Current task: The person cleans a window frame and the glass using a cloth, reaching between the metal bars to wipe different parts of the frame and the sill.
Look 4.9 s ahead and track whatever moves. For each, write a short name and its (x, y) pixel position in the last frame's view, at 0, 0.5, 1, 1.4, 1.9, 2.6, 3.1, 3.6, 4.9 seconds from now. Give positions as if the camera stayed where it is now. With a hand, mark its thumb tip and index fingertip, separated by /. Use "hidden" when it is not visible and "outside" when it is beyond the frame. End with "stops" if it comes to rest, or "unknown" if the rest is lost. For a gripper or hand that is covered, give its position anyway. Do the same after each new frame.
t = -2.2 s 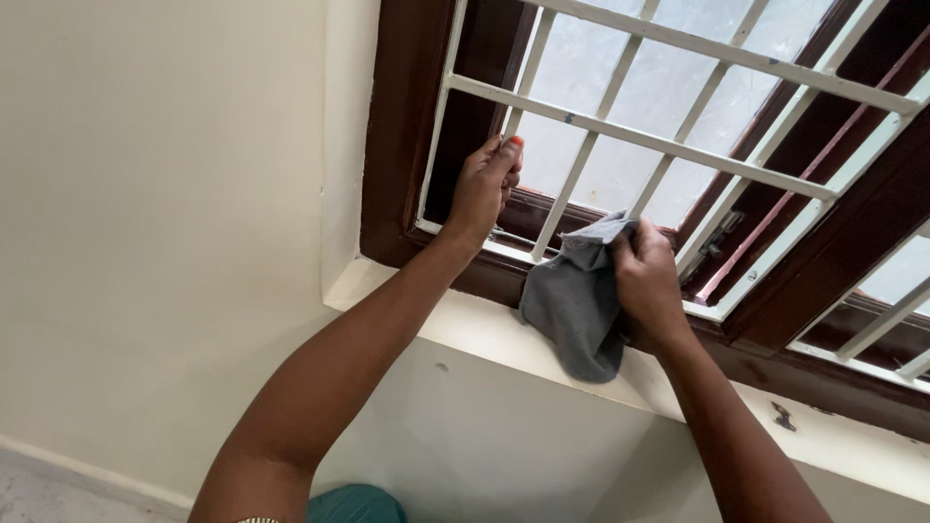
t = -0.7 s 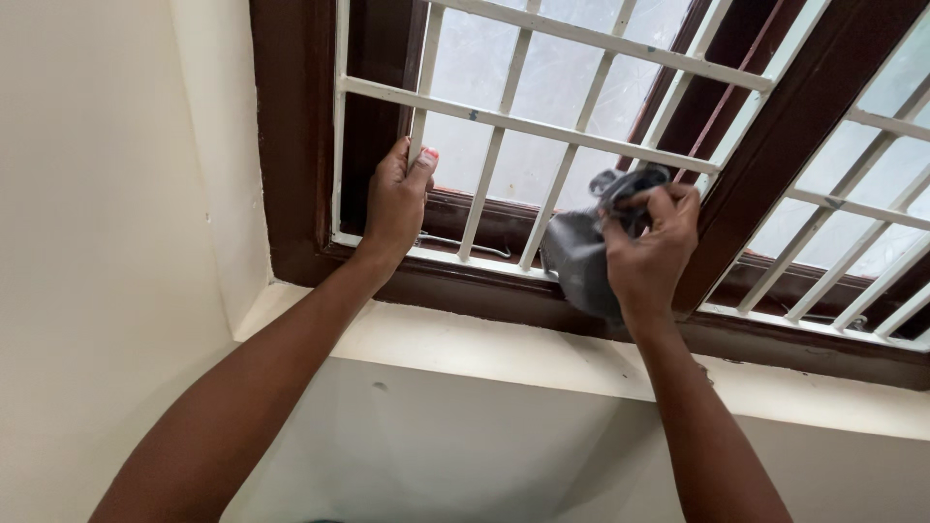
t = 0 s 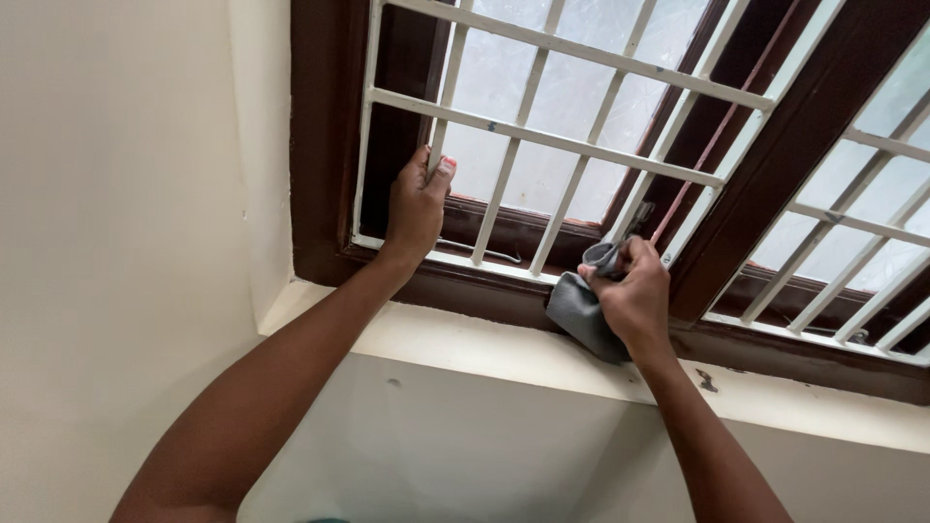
gray cleaning cloth: (584, 302) (533, 267) (445, 261) (561, 289) (575, 276) (586, 296) (571, 303) (710, 263) (663, 287)
right hand: (587, 262)/(609, 259) (541, 222)/(567, 212) (451, 280)/(435, 252) (568, 300)/(554, 279) (596, 295)/(576, 275) (592, 250)/(602, 244) (568, 316)/(559, 286) (687, 234)/(689, 229) (675, 293)/(661, 272)

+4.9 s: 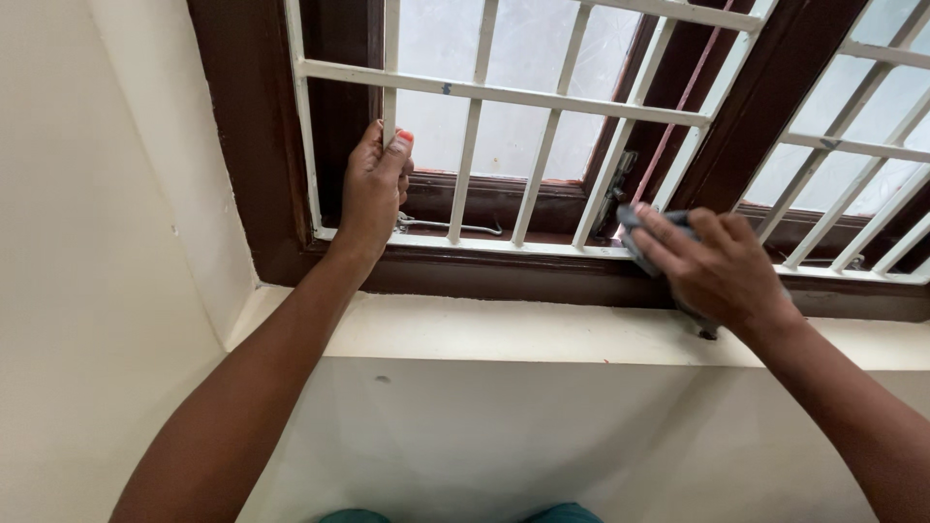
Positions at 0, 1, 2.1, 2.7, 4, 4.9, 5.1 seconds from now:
gray cleaning cloth: (650, 244) (619, 224) (548, 277) (518, 234) (434, 227) (372, 207) (363, 195)
left hand: (407, 135)/(411, 149) (408, 135)/(412, 148) (405, 133)/(411, 146) (399, 136)/(404, 147) (403, 136)/(410, 148) (214, 123)/(229, 83) (197, 132)/(232, 64)
right hand: (663, 249)/(647, 229) (647, 176)/(633, 178) (572, 249)/(603, 196) (524, 155)/(512, 166) (445, 205)/(450, 193) (372, 195)/(378, 176) (367, 206)/(373, 149)

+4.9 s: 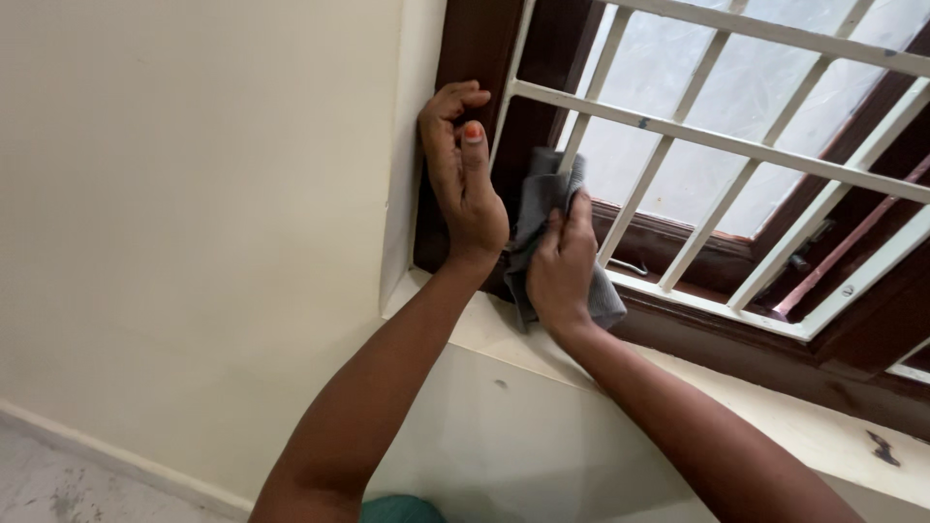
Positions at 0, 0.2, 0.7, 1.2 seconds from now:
gray cleaning cloth: (541, 225) (543, 212) (555, 266) (597, 304)
left hand: (466, 128)/(479, 98) (453, 133)/(488, 82) (485, 133)/(513, 92) (590, 160)/(581, 133)
right hand: (546, 214)/(553, 197) (542, 222)/(565, 172) (504, 259)/(504, 188) (585, 290)/(563, 248)

